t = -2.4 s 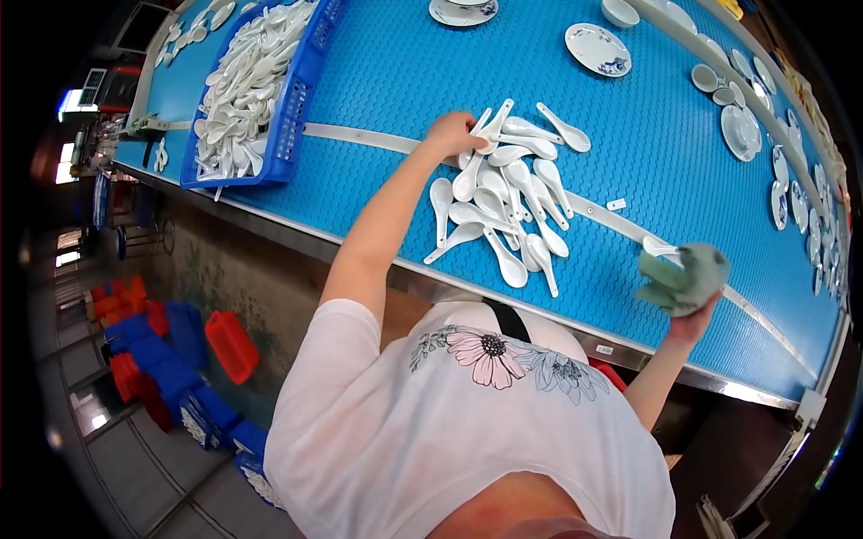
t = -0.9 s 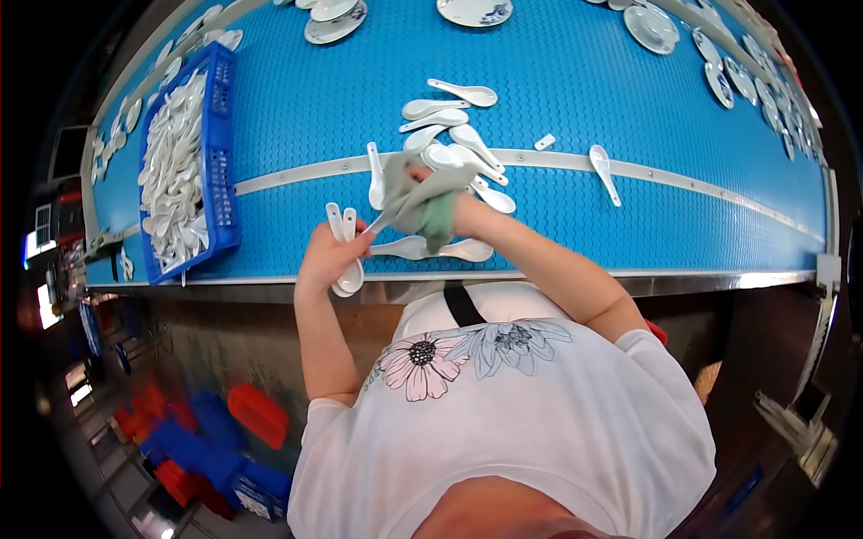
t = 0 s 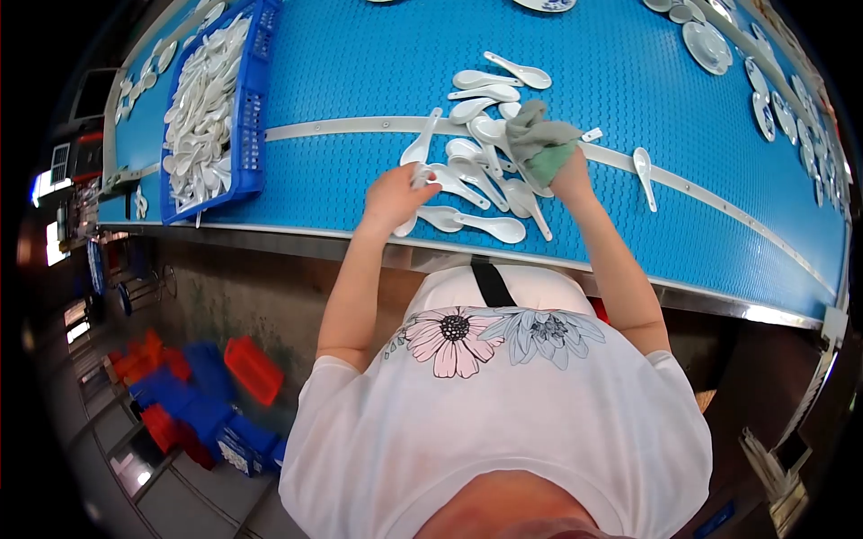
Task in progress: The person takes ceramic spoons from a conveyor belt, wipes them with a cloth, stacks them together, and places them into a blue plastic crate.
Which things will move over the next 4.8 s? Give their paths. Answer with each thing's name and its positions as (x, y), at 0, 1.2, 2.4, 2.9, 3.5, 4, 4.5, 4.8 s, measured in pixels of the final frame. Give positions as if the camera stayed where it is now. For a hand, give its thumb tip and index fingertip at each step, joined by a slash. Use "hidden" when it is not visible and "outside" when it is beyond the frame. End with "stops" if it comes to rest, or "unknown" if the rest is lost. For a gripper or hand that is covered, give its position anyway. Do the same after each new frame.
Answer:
grey-green cloth: (539, 141) (426, 210) (523, 172) (548, 192) (495, 185) (516, 183) (622, 225) (643, 247)
bunch of white ceramic spoons: (411, 199) (336, 211) (446, 184) (447, 188) (421, 193) (411, 201) (441, 201) (428, 191)
left hand: (438, 185)/(429, 178) (327, 183)/(331, 188) (448, 194)/(462, 168) (445, 190)/(475, 178) (428, 195)/(452, 184) (412, 207)/(428, 187) (436, 202)/(451, 199) (434, 201)/(438, 186)
right hand: (528, 144)/(531, 130) (438, 210)/(424, 204) (525, 206)/(514, 174) (550, 191)/(561, 188) (501, 207)/(497, 179) (507, 199)/(520, 181) (615, 220)/(628, 209) (563, 185)/(565, 164)

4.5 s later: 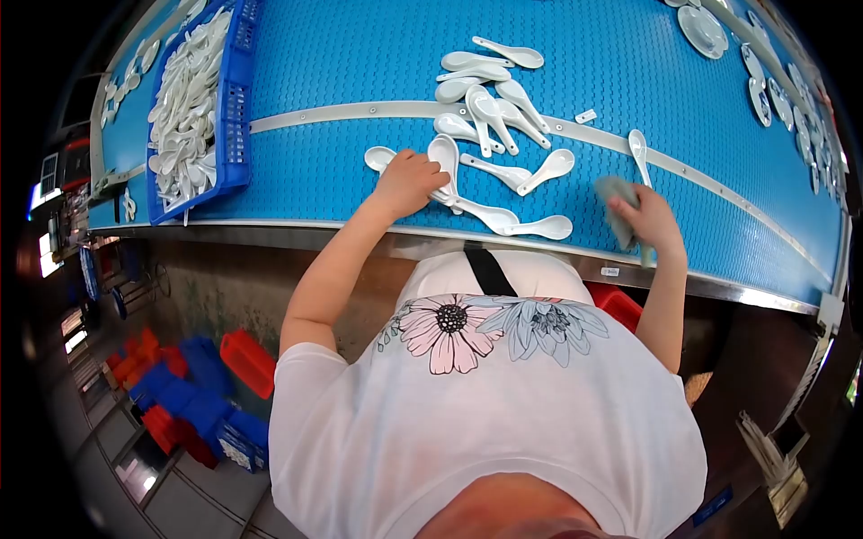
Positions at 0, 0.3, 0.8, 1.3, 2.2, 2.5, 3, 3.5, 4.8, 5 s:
bunch of white ceramic spoons: (431, 186) (417, 177) (346, 187) (387, 171) (423, 162) (391, 165) (381, 177) (458, 175) (350, 261) (312, 274)
bunch of white ceramic spoons: (550, 168) (550, 168) (564, 194) (545, 212) (560, 175) (557, 135) (500, 52) (521, 131) hidden hidden
left hand: (426, 188)/(441, 184) (424, 186)/(428, 171) (323, 166)/(342, 156) (392, 192)/(416, 167) (440, 173)/(453, 166) (404, 144)/(402, 138) (353, 154)/(369, 145) (435, 133)/(464, 131) (313, 261)/(328, 242) (277, 281)/(289, 258)
right hand: (612, 203)/(625, 192) (557, 167)/(559, 146) (565, 194)/(567, 188) (538, 218)/(541, 205) (557, 163)/(549, 158) (557, 113)/(545, 113) (499, 59)/(501, 43) (502, 103)/(501, 103) (561, 217)/(563, 210) (541, 245)/(544, 238)

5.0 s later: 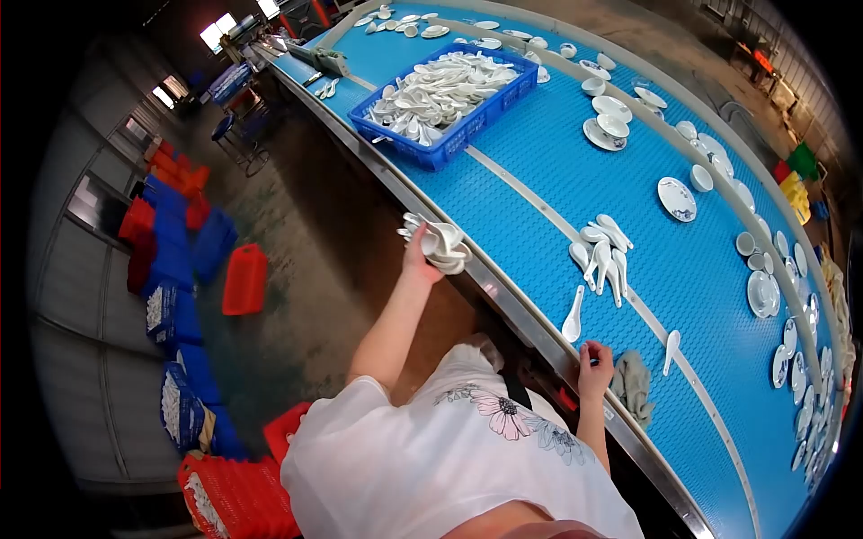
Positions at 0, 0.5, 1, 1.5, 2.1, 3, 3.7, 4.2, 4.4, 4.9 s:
grey-green cloth: (632, 387) (632, 387) (632, 387) (632, 387) (632, 387) (632, 387) (575, 306) (576, 307) (627, 286) (602, 268)
bunch of white ceramic spoons: (440, 245) (375, 118) (382, 108) (388, 108) hidden hidden hidden hidden hidden hidden
bunch of white ceramic spoons: hidden hidden hidden hidden hidden hidden (578, 241) (568, 252) (549, 243) (511, 212)
left hand: (422, 222)/(438, 223) (363, 102)/(374, 108) (373, 96)/(373, 104) (398, 128)/(395, 137) (399, 131)/(399, 140) (411, 232)/(414, 227) (554, 252)/(571, 245) (558, 255)/(577, 243) (540, 249)/(545, 235) (503, 193)/(519, 214)
right hand: (585, 348)/(589, 345) (606, 326)/(611, 327) (609, 329)/(615, 335) (610, 327)/(617, 332) (508, 414)/(509, 413) (611, 373)/(620, 371) (576, 314)/(588, 305) (586, 310)/(591, 305) (625, 281)/(644, 277) (588, 266)/(613, 257)

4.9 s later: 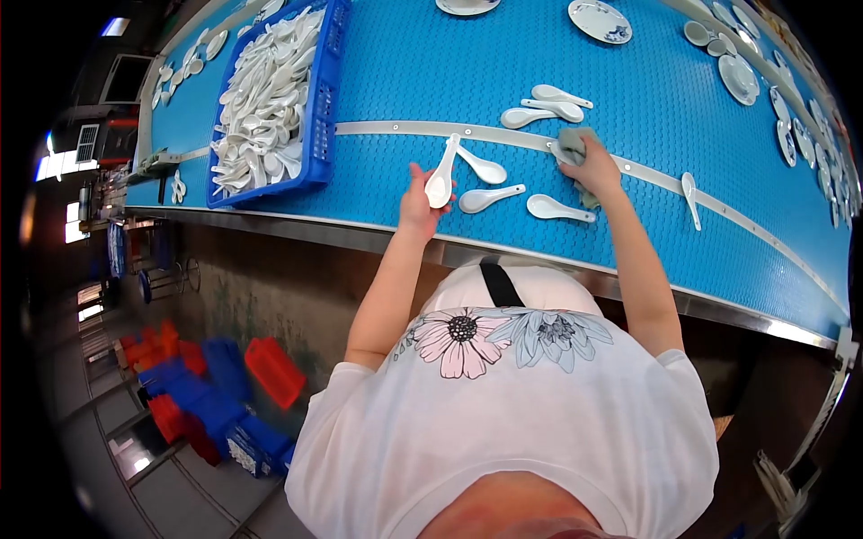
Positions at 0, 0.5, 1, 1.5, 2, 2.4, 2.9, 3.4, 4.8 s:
grey-green cloth: (576, 155) (593, 189) (551, 164) (528, 170) (520, 174) (563, 94) (554, 129) (636, 248) (643, 255)
bunch of white ceramic spoons: (441, 179) (475, 179) (478, 182) (433, 194) (443, 135) (518, 112) (454, 133) (465, 126) (443, 182)
bunch of white ceramic spoons: hidden hidden hidden hidden hidden hidden hidden (554, 190) (527, 198)
left hand: (414, 165)/(449, 169) (484, 185)/(488, 184) (472, 205)/(474, 191) (436, 182)/(440, 180) (463, 127)/(462, 129) (508, 127)/(509, 111) (453, 121)/(472, 126) (480, 129)/(461, 123) (450, 171)/(455, 162)
right hand: (562, 167)/(580, 137) (584, 170)/(604, 166) (545, 180)/(557, 149) (522, 187)/(531, 151) (517, 190)/(520, 165) (557, 115)/(559, 82) (542, 118)/(556, 115) (638, 223)/(656, 204) (535, 206)/(537, 185)

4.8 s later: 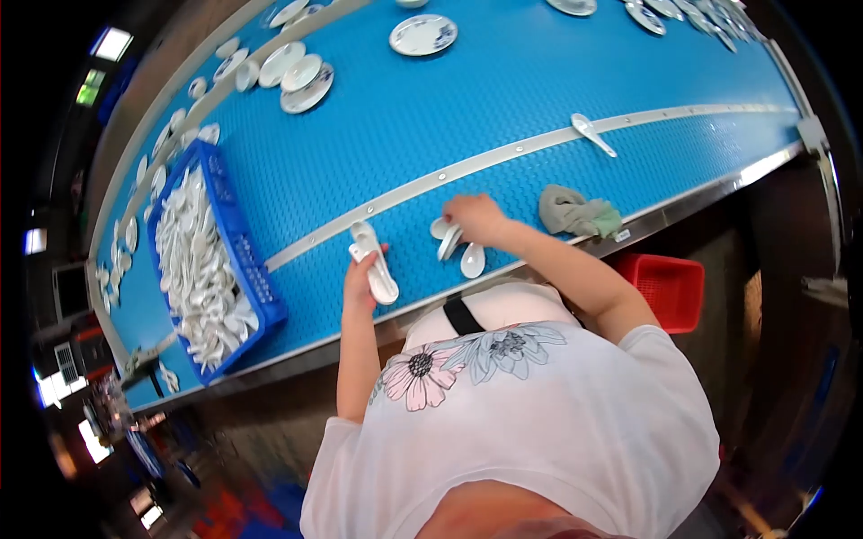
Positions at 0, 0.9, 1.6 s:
bunch of white ceramic spoons: (449, 234) (440, 221) (380, 233)
right hand: (460, 237)/(450, 219) (453, 231)/(450, 210) (374, 264)/(379, 234)

